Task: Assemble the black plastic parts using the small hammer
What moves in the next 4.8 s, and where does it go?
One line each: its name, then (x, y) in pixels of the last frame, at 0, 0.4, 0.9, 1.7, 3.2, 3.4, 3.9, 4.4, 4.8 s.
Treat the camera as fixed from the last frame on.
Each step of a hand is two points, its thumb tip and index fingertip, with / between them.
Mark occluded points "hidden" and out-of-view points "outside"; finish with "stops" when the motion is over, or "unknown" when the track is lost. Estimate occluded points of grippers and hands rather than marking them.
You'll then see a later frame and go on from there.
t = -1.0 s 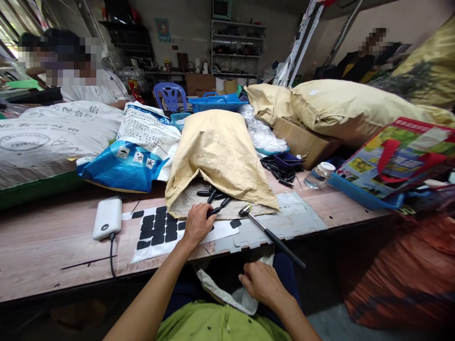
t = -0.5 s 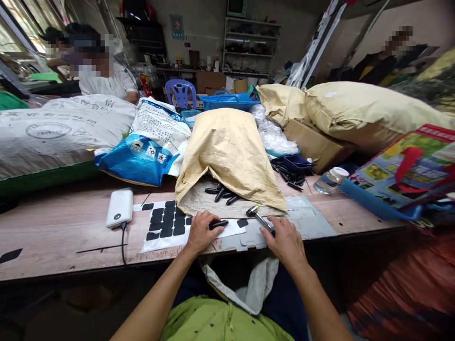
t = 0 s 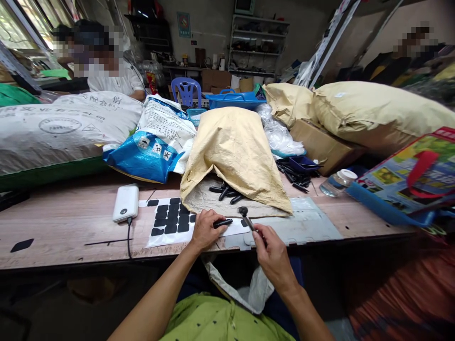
small hammer with black handle: (260, 240) (247, 243) (250, 245) (279, 239) stops
long black plastic part: (223, 223) (221, 222) (221, 223) (223, 221) (228, 224) (228, 223) (229, 224) (230, 229) (230, 228)
left hand: (225, 226)/(226, 220) (224, 225)/(225, 224) (225, 225)/(227, 221) (223, 220)/(226, 221) (227, 228)/(230, 223) (225, 225)/(229, 221) (226, 222)/(229, 225) (225, 224)/(225, 231) (225, 223)/(224, 233)
right hand: (256, 232)/(252, 226) (240, 238)/(232, 224) (247, 238)/(240, 224) (244, 227)/(242, 212) (230, 226)/(231, 226) (230, 228)/(229, 222) (229, 228)/(228, 223) (225, 228)/(227, 231) (225, 228)/(230, 235)

